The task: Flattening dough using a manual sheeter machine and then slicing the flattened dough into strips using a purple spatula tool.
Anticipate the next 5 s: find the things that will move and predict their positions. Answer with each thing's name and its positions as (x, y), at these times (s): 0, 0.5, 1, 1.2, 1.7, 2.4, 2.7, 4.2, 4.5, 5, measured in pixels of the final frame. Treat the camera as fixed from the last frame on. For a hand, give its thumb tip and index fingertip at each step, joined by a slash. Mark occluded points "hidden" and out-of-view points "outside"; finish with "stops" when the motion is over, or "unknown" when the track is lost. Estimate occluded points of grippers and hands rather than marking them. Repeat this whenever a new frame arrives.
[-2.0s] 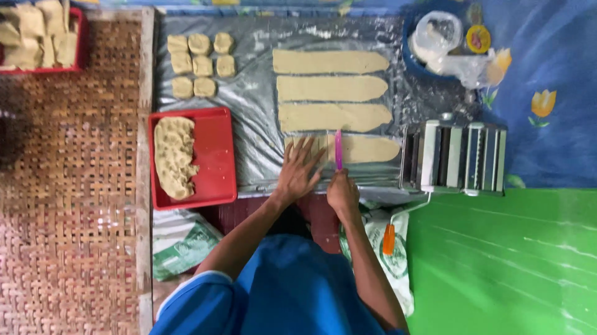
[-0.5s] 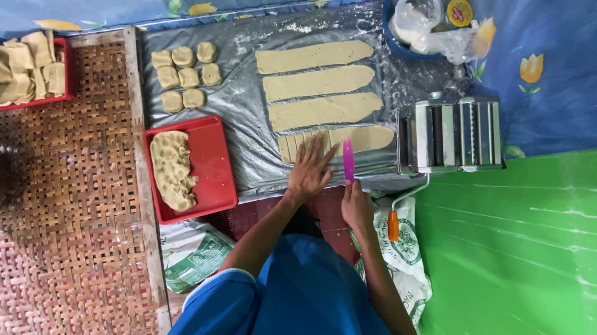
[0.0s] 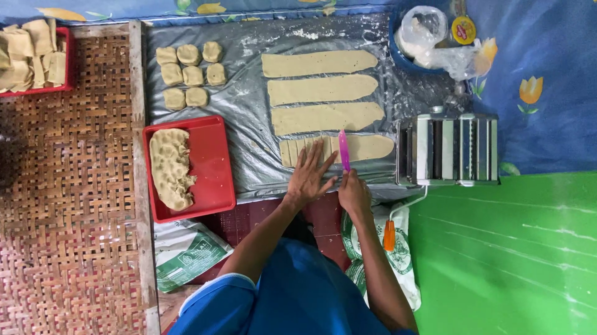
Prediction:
purple plastic spatula: (345, 158) (344, 159) (341, 157) (340, 161) (347, 181) (351, 160) (349, 160) (351, 153) (356, 177) (362, 160)
left hand: (339, 179)/(339, 153) (338, 180)/(337, 154) (336, 182)/(334, 156) (335, 181)/(334, 155) (335, 182)/(334, 155) (340, 193)/(345, 162) (339, 194)/(345, 163) (340, 193)/(341, 158) stops
right hand: (343, 171)/(346, 178) (340, 174)/(343, 180) (338, 172)/(343, 174) (338, 178)/(341, 182) (346, 198)/(347, 206) (349, 174)/(353, 178) (346, 174)/(352, 174) (349, 166)/(350, 169) (353, 191)/(356, 197) (359, 173)/(364, 174)

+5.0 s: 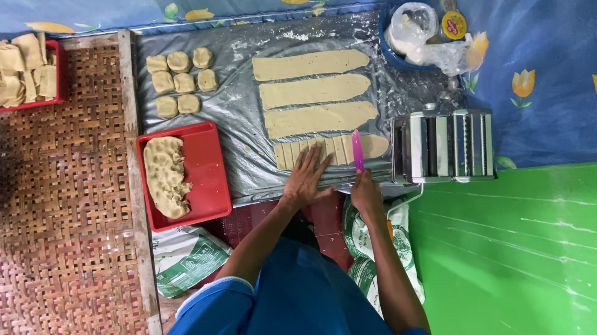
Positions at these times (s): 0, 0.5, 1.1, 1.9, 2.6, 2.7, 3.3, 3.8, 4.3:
purple plastic spatula: (358, 158) (358, 157) (357, 154) (374, 160) (372, 158) (369, 157) (364, 157) (362, 155) (364, 151)
left hand: (336, 190)/(333, 156) (335, 190)/(334, 155) (335, 192)/(333, 156) (334, 186)/(327, 155) (333, 183)/(332, 158) (343, 180)/(348, 158) (359, 183)/(361, 154) stops
right hand: (356, 172)/(361, 173) (356, 168)/(360, 174) (352, 171)/(356, 172) (366, 178)/(366, 177) (371, 174)/(368, 172) (368, 173)/(370, 174) (365, 172)/(370, 169) (359, 177)/(366, 171) (362, 172)/(364, 170)

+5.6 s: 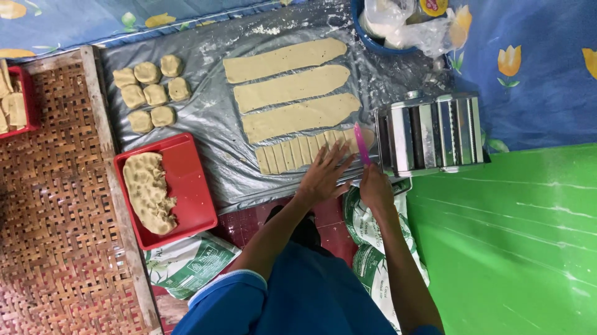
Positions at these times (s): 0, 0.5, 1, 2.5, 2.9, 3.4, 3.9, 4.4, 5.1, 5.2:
purple plastic spatula: (364, 152) (362, 152) (357, 143) (370, 146) (369, 143) (367, 151) (378, 227) (358, 213) (313, 201) (306, 198)
small dough end scrap: hidden hidden hidden (375, 134) (375, 134) (373, 131) (372, 127) (305, 129) (174, 195) hidden
left hand: (353, 182)/(358, 155) (354, 184)/(358, 153) (352, 183)/(355, 152) (357, 182)/(355, 153) (356, 182)/(355, 153) (347, 155)/(350, 139) (375, 138)/(375, 141) (303, 126)/(304, 126) (177, 208)/(172, 199) (171, 199)/(176, 199)
right hand: (364, 168)/(366, 168) (362, 169)/(366, 167) (354, 157)/(356, 156) (370, 161)/(374, 170) (366, 159)/(370, 165) (368, 166)/(371, 171) (372, 243)/(369, 246) (359, 230)/(356, 230) (319, 214)/(323, 215) (314, 213)/(317, 213)

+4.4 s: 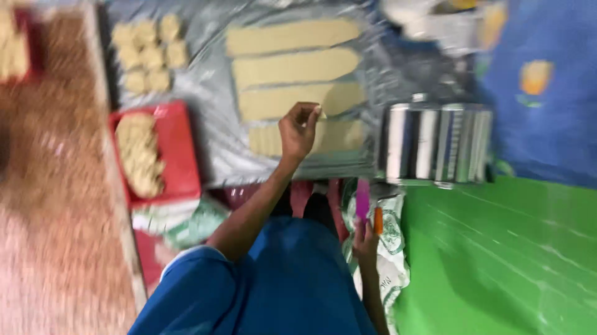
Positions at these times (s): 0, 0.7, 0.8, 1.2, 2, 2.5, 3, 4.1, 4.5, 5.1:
purple plastic spatula: (362, 206) (318, 185) (313, 181) (286, 164) (268, 104) (272, 104) (272, 106) (271, 110) (274, 124) (290, 144)
small dough end scrap: (319, 113) (184, 158) hidden hidden hidden hidden hidden hidden hidden hidden
left hand: (317, 109)/(318, 109) (186, 170)/(182, 160) (182, 160)/(187, 161) (182, 171)/(187, 173) (228, 144)/(232, 137) (252, 122)/(258, 108) (263, 127)/(264, 109) (262, 118)/(261, 106) (259, 113)/(261, 95) (263, 122)/(266, 118)
right hand: (359, 222)/(357, 221) (322, 200)/(327, 201) (317, 197)/(321, 198) (287, 180)/(293, 186) (267, 122)/(276, 122) (270, 121)/(280, 125) (268, 126)/(280, 124) (266, 123)/(279, 127) (273, 136)/(281, 142) (290, 160)/(293, 169)

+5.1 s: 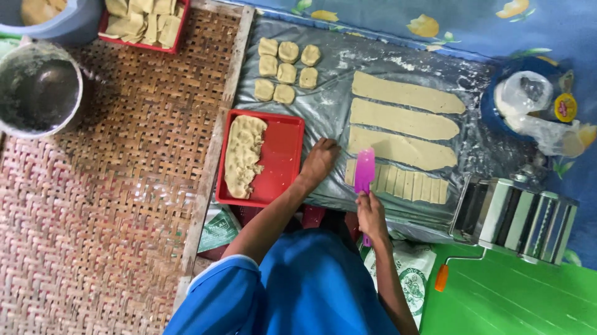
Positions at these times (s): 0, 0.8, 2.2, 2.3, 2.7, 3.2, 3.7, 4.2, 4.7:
purple plastic spatula: (364, 181) (358, 179) (364, 147) (365, 147) (363, 149) (361, 167) (362, 157) (367, 150) (365, 149)
left hand: (337, 154)/(340, 151) (251, 156)/(252, 155) (361, 158)/(358, 133) (355, 147)/(360, 129) (354, 148)/(359, 131) (354, 147)/(357, 130) (353, 148)/(357, 132) (356, 152)/(362, 135) (356, 153)/(360, 138)
right hand: (362, 195)/(357, 203) (357, 193)/(353, 203) (359, 160)/(361, 166) (361, 159)/(362, 164) (356, 162)/(356, 169) (359, 179)/(359, 187) (356, 172)/(353, 183) (365, 160)/(365, 167) (359, 160)/(359, 170)

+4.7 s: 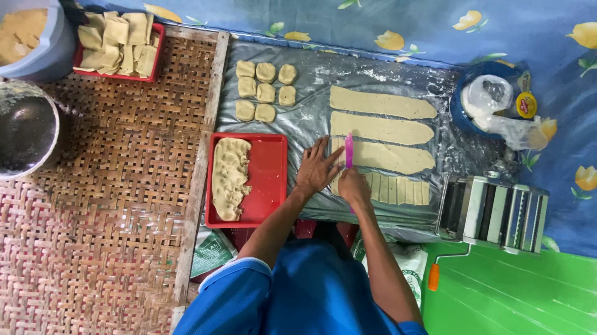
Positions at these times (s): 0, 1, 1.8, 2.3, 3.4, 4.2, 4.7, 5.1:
purple plastic spatula: (349, 159) (353, 182) (343, 184) (346, 167) (342, 171) (344, 189) (345, 195) (341, 173)
left hand: (341, 165)/(343, 150) (250, 269)/(239, 276) (234, 309)/(238, 309) (330, 190)/(329, 181) (342, 184)/(342, 159) stops
right hand: (345, 171)/(346, 180) (350, 199)/(348, 198) (343, 194)/(342, 204) (341, 178)/(342, 187) (339, 186)/(342, 189) (340, 205)/(339, 211) (344, 210)/(344, 214) (336, 186)/(340, 192)

